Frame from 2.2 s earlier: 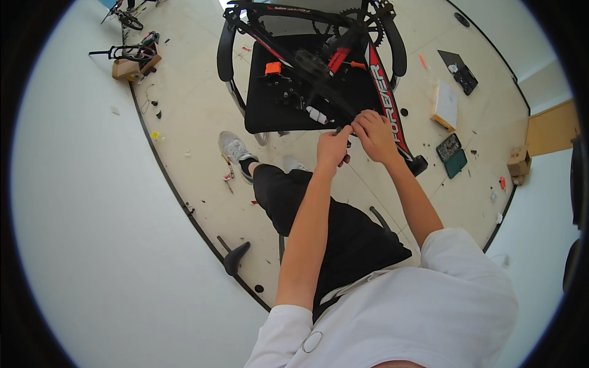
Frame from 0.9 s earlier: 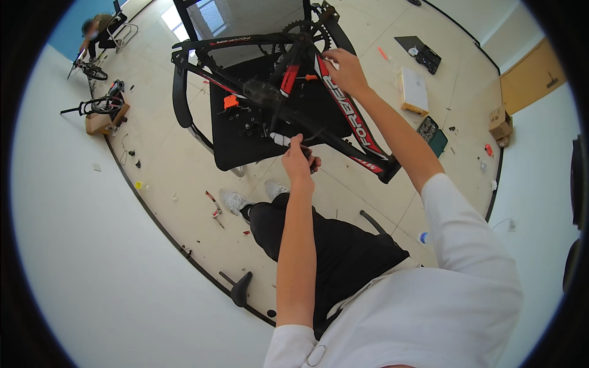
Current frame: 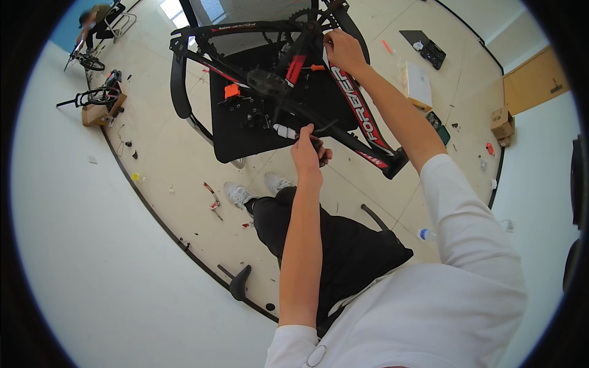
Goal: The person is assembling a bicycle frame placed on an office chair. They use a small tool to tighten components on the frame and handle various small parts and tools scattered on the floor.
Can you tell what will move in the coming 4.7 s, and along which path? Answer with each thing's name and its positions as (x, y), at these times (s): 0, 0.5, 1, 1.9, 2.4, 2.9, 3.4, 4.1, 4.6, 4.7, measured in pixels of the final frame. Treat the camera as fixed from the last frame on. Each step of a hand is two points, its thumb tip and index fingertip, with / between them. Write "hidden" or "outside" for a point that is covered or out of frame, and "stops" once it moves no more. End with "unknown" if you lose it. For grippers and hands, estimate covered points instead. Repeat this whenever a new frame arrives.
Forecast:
white-backed frame decal strip: (345, 83) (345, 83) (345, 83) (345, 83) (345, 81) (347, 84) (345, 83) (345, 89) (337, 74) (337, 70)
right hand: (328, 42)/(328, 42) (331, 44)/(331, 43) (328, 44)/(330, 42) (329, 46)/(330, 41) (331, 45)/(330, 43) (336, 62)/(335, 59) (330, 58)/(329, 52) (338, 72)/(332, 68) stops

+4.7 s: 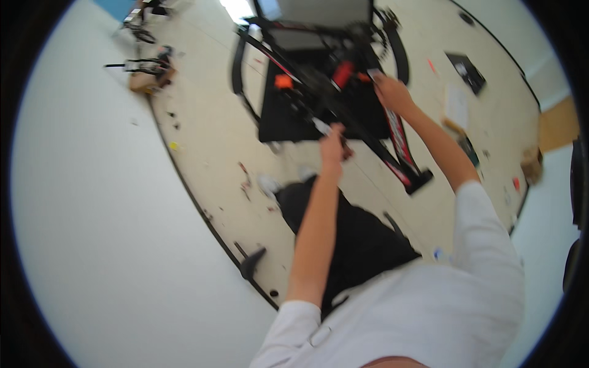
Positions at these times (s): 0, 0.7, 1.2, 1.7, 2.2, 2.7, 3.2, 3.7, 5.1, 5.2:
black and red brake lever: (343, 143) (343, 144) (343, 93) (352, 82) (346, 82) (350, 82) (353, 101) (373, 146) (366, 154) (366, 154)
white-backed frame decal strip: (377, 79) (377, 84) (374, 82) (374, 85) (379, 99) (389, 135) (399, 153) (393, 143) (389, 141) (388, 142)
left hand: (339, 125)/(341, 140) (338, 125)/(343, 142) (361, 91)/(337, 82) (364, 85)/(332, 65) (359, 86)/(331, 65) (363, 87)/(333, 65) (365, 106)/(345, 86) (383, 154)/(373, 146) (378, 162)/(364, 156) (376, 161)/(364, 157)
right hand: (376, 84)/(375, 80) (376, 90)/(375, 87) (374, 91)/(373, 86) (373, 96)/(372, 93) (386, 122)/(384, 119) (400, 169)/(398, 165) (409, 188)/(407, 180) (409, 139)/(406, 131) (399, 141)/(403, 146) (396, 141)/(400, 146)

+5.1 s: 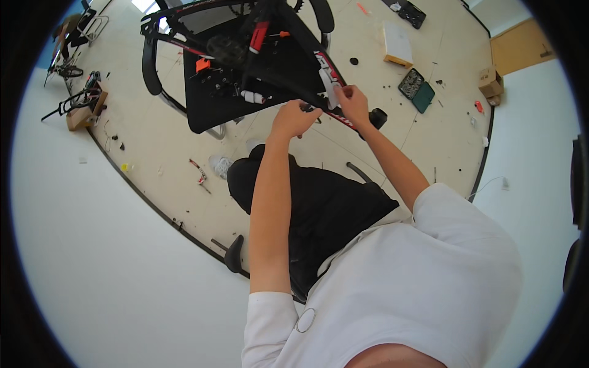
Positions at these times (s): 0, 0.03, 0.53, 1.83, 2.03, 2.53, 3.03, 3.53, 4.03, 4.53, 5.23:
black and red brake lever: (306, 108) (306, 108) (306, 108) (322, 83) (319, 82) (322, 91) (250, 95) (252, 99) (259, 91) (264, 92) (263, 95)
white-backed frame decal strip: (329, 89) (329, 89) (324, 87) (373, 132) (398, 152) (402, 149) hidden hidden hidden (275, 90) hidden
left hand: (320, 112)/(306, 110) (318, 112)/(306, 112) (318, 115)/(306, 113) (332, 90)/(313, 66) (334, 89)/(313, 69) (335, 95)/(327, 88) (257, 80)/(260, 86) (256, 87)/(261, 96) (271, 84)/(271, 92) (256, 79)/(262, 92) (256, 78)/(262, 90)
right hand: (339, 86)/(346, 90) (336, 86)/(343, 91) (320, 86)/(327, 90) (374, 133)/(377, 140) (400, 155)/(406, 159) (403, 149)/(398, 131) (262, 103)/(254, 87) (258, 102)/(255, 95) (236, 125)/(234, 112) (275, 92)/(263, 93) (342, 106)/(341, 104)

